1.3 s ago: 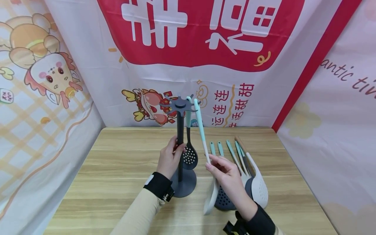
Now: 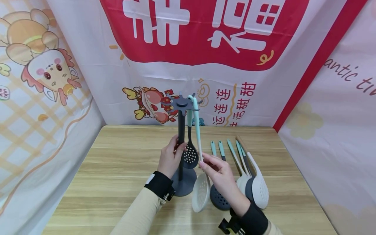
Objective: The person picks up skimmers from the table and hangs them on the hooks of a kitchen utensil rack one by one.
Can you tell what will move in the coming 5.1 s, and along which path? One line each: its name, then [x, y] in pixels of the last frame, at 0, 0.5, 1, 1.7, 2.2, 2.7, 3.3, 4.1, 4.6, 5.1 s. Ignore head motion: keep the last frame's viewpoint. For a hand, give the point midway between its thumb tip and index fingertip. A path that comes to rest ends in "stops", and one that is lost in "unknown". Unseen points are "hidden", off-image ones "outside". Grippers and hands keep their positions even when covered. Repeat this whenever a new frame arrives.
white skimmer with mint handle: [201, 157] [199, 156] [197, 151] [196, 148] [197, 148] [196, 148] [195, 146] [195, 144] stops
right hand: [197, 157] [195, 156] [192, 155] [192, 153] [193, 153] [193, 153] [191, 152] stops

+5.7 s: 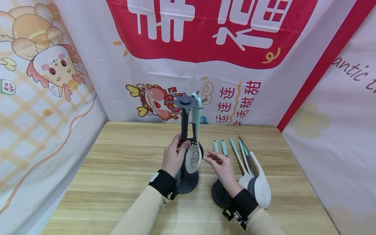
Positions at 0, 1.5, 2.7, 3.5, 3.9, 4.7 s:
right hand: [203, 154] [218, 164] [215, 170] stops

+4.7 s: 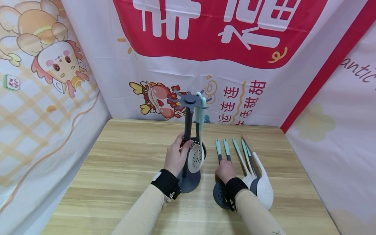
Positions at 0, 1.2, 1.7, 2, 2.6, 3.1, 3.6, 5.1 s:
dark gray skimmer with mint handle: [222, 172] [221, 172] [221, 172] [221, 172] [221, 171] [219, 168] [218, 167] [221, 161]
right hand: [216, 169] [217, 167] [216, 168] [216, 167] [216, 164] [214, 162] [212, 161] [217, 151]

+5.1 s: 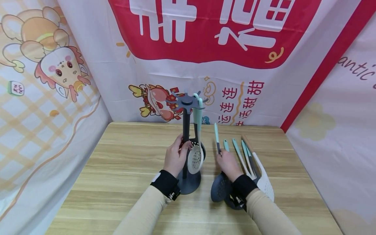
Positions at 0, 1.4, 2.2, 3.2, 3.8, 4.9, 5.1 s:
dark gray skimmer with mint handle: [220, 162] [220, 153] stops
right hand: [216, 151] [216, 144] [217, 143] [220, 143] [219, 143] stops

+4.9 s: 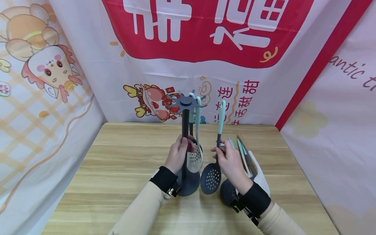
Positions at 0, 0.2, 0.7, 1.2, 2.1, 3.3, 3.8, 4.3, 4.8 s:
dark gray skimmer with mint handle: [218, 149] [218, 150] [216, 149] [215, 147] [216, 146] [210, 145] [208, 144] stops
right hand: [214, 144] [214, 145] [211, 144] [210, 144] [212, 144] [205, 145] [203, 144] stops

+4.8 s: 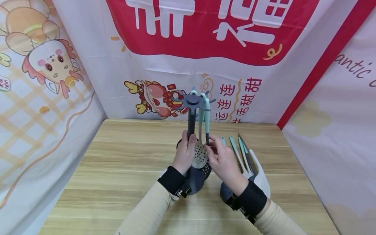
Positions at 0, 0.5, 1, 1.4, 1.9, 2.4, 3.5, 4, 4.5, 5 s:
right hand: [202, 141] [208, 143] [215, 143] [219, 145] [224, 146] [227, 147] [242, 153] [248, 154] [251, 156] [253, 158]

